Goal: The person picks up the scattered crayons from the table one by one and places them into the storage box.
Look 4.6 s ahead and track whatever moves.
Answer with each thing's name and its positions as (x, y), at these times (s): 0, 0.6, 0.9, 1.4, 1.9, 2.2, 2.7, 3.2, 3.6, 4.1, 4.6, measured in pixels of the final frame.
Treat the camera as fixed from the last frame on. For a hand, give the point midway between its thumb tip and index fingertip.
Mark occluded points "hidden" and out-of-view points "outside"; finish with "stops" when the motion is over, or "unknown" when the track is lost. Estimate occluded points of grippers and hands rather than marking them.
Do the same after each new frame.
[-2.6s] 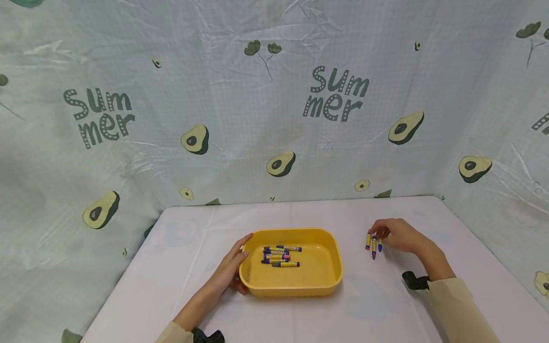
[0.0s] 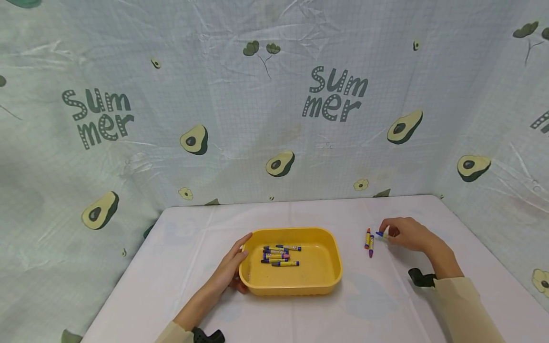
blue crayon with yellow wrapper: (383, 235) (382, 232) (379, 231) (376, 230) (371, 231) (367, 231) (351, 227) (316, 223) (295, 232) (278, 245) (269, 256)
right hand: (380, 238) (378, 234) (376, 233) (372, 231) (368, 233) (363, 234) (345, 230) (313, 225) (291, 234) (273, 247) (265, 257)

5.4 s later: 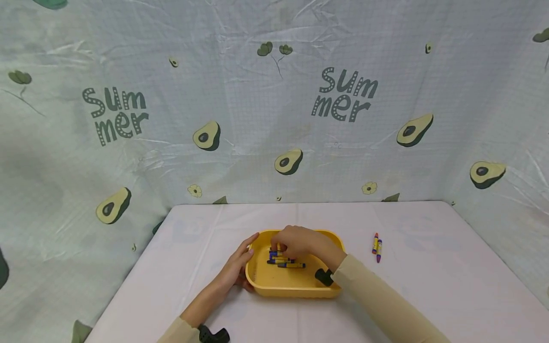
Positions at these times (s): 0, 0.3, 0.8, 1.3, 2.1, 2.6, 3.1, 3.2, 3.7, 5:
right hand: (274, 254) (275, 252) (279, 244) (302, 230) (352, 226) (365, 233) (374, 238) (376, 239) (377, 245) (372, 249)

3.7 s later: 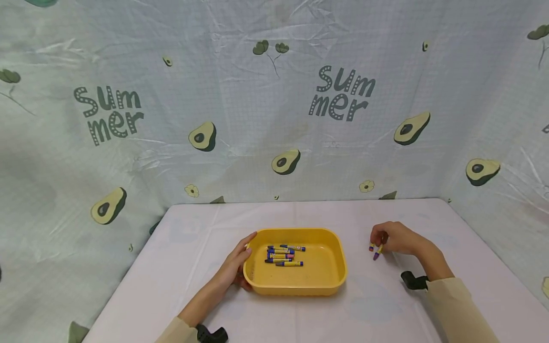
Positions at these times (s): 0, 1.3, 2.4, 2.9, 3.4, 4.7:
purple crayon with yellow wrapper: (379, 250) (376, 250) (374, 240) (373, 238) (372, 238) (323, 229)
right hand: (374, 247) (369, 251) (369, 240) (367, 238) (365, 240) (317, 231)

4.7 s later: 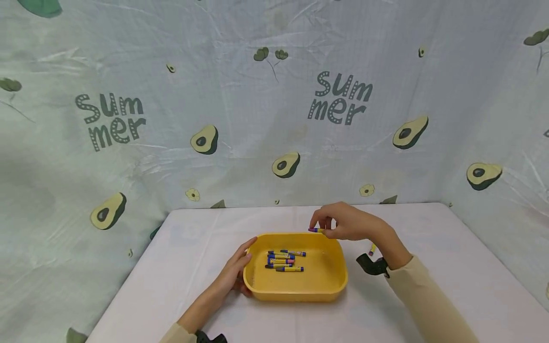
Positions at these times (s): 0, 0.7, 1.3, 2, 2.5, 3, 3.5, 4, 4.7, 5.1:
purple crayon with yellow wrapper: (319, 231) (289, 244) (278, 257) stops
right hand: (314, 232) (283, 245) (272, 257) (272, 257) (275, 240) (318, 226) (358, 227) (368, 229) (370, 240) (369, 242)

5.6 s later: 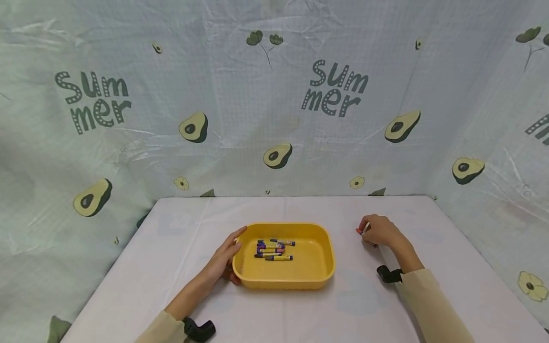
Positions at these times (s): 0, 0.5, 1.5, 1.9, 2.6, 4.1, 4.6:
red crayon with yellow wrapper: (364, 233) (361, 231) (357, 223) (356, 221) (354, 220) (275, 226) (266, 237)
right hand: (359, 236) (355, 233) (352, 224) (351, 223) (349, 223) (271, 227) (260, 238)

